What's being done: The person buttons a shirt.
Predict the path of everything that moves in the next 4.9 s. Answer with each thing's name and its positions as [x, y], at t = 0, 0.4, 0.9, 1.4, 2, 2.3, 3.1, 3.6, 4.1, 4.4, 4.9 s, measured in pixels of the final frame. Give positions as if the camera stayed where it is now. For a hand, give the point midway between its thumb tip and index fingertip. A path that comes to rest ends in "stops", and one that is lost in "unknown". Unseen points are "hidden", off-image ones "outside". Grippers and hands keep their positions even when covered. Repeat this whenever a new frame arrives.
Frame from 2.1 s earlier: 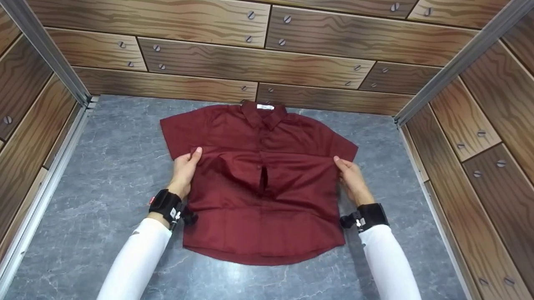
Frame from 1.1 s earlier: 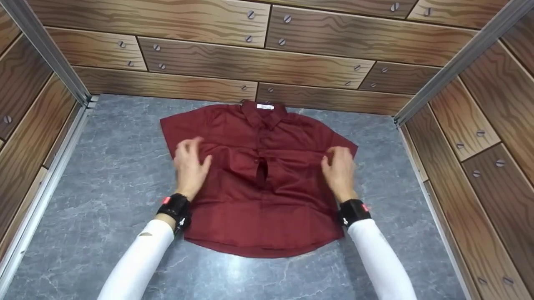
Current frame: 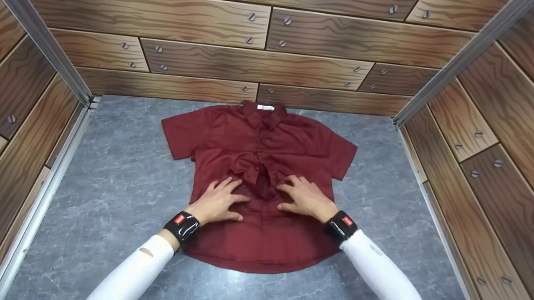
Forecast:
left hand: [255, 212] [259, 175] [263, 173] [270, 167] [270, 169] [270, 170] [271, 179] [268, 181] [264, 176] stops
right hand: [285, 199] [279, 176] [279, 172] [272, 168] [274, 170] [281, 173] [274, 175] stops

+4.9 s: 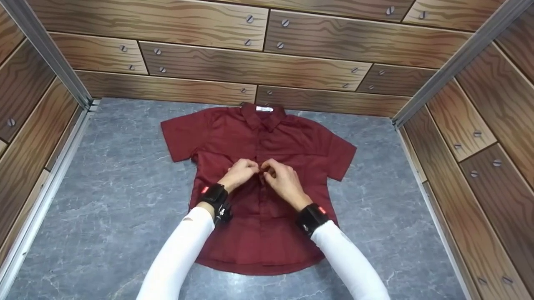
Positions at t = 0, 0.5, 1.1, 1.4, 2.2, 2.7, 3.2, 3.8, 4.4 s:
left hand: [267, 176] [269, 175] [270, 172] [271, 173] [271, 169] [270, 171] [272, 171] [269, 170] [259, 165]
right hand: [272, 174] [276, 170] [276, 173] [277, 174] [276, 172] [276, 172] [277, 173] [275, 174] [284, 173]

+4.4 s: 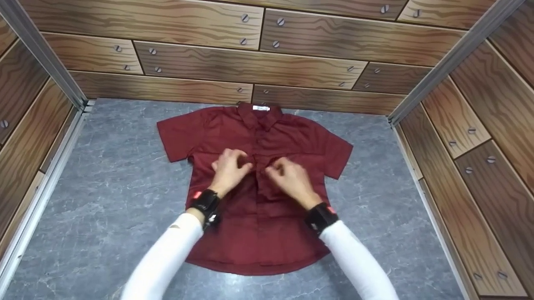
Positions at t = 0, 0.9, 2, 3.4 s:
left hand: [257, 164] [205, 174] [214, 179] unknown
right hand: [281, 172] [329, 183] [335, 182] [294, 176]

